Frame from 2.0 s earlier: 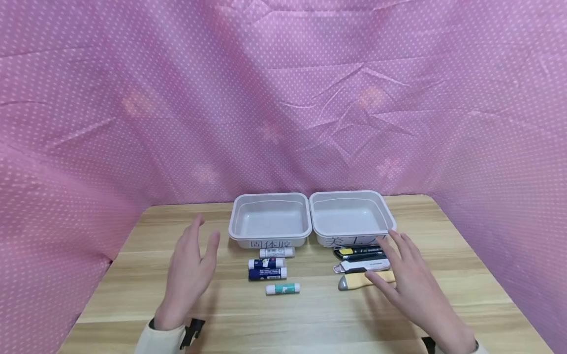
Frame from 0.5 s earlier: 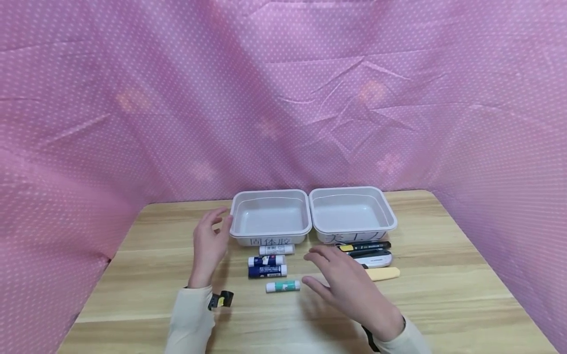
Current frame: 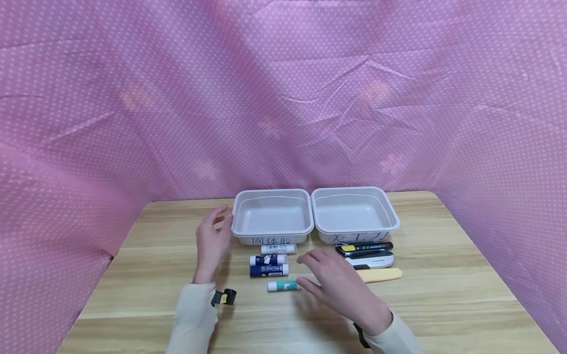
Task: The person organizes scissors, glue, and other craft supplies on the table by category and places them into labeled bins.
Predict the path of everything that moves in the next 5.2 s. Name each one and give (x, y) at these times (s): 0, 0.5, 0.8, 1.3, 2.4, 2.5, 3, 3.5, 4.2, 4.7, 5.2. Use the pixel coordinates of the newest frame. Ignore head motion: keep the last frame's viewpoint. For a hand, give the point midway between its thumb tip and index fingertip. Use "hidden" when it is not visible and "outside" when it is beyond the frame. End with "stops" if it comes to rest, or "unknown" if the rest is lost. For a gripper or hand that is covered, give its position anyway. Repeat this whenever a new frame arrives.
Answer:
green and white glue stick: (284, 286) (284, 286) (284, 286) (284, 286) (284, 286) (284, 286) (285, 286) (284, 287) (284, 286) (286, 272) (291, 253)
left hand: (225, 211) (230, 215) (230, 217) (230, 221) stops
right hand: (292, 270) (292, 275) (290, 278) (289, 284) (290, 287) (291, 287) (292, 286) (292, 285) (292, 284) (290, 274) (297, 257)

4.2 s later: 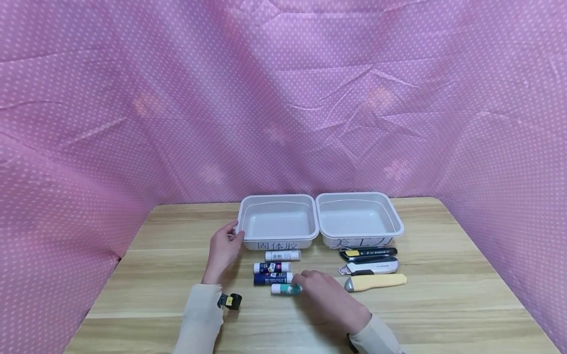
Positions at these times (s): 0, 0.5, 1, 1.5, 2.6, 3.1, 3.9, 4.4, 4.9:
green and white glue stick: (288, 289) (290, 276) (295, 256) (296, 237) (281, 211) (278, 216) (280, 229) (281, 231) hidden
right hand: (296, 288) (294, 278) (300, 261) (301, 242) (284, 216) (280, 219) (281, 228) stops

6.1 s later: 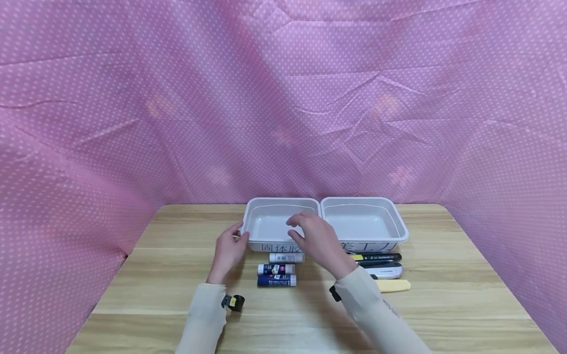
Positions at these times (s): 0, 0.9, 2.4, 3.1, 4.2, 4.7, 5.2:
dark blue glue stick with blue cap: (276, 280) (276, 280) (276, 280) (277, 282) (278, 270) (282, 256) (288, 238)
right hand: (284, 229) (278, 262) (279, 278) (283, 283) (284, 272) (286, 258) (292, 243)

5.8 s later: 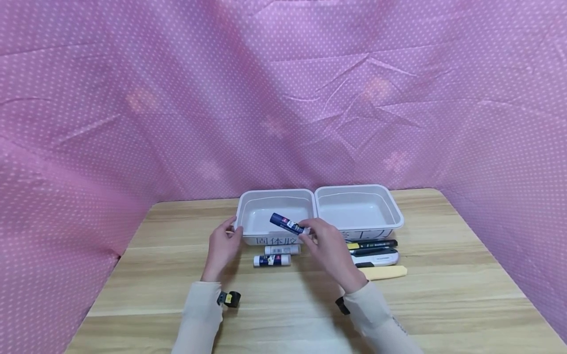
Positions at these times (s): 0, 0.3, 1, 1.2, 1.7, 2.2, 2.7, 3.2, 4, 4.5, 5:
dark blue glue stick with blue cap: (290, 224) (295, 222) (297, 224) (297, 224) (298, 226) (301, 226) (305, 227) (304, 227) (302, 225) (301, 223) (296, 220)

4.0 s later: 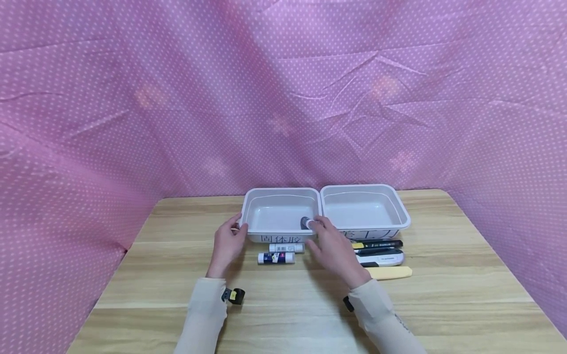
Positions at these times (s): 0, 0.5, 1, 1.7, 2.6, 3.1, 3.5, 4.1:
right hand: (304, 231) (304, 230) (299, 233) (284, 253) (287, 262) (286, 268) (290, 265) (289, 264)

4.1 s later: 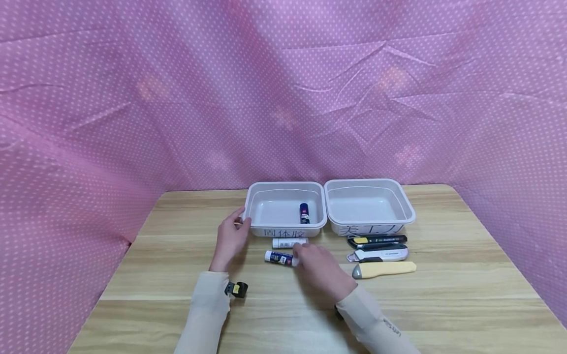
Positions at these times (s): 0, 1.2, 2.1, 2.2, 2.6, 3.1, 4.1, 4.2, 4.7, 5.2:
blue glue stick with white cap: (283, 259) (292, 244) (292, 241) (292, 240) (292, 240) (293, 240) (293, 250) (293, 250) (296, 246) (299, 240)
white glue stick: (290, 243) hidden (289, 247) (289, 248) (289, 250) (289, 253) (289, 260) stops
right hand: (293, 261) (304, 243) (303, 239) (303, 238) (303, 238) (304, 238) (302, 246) (302, 246) (305, 242) (309, 238)

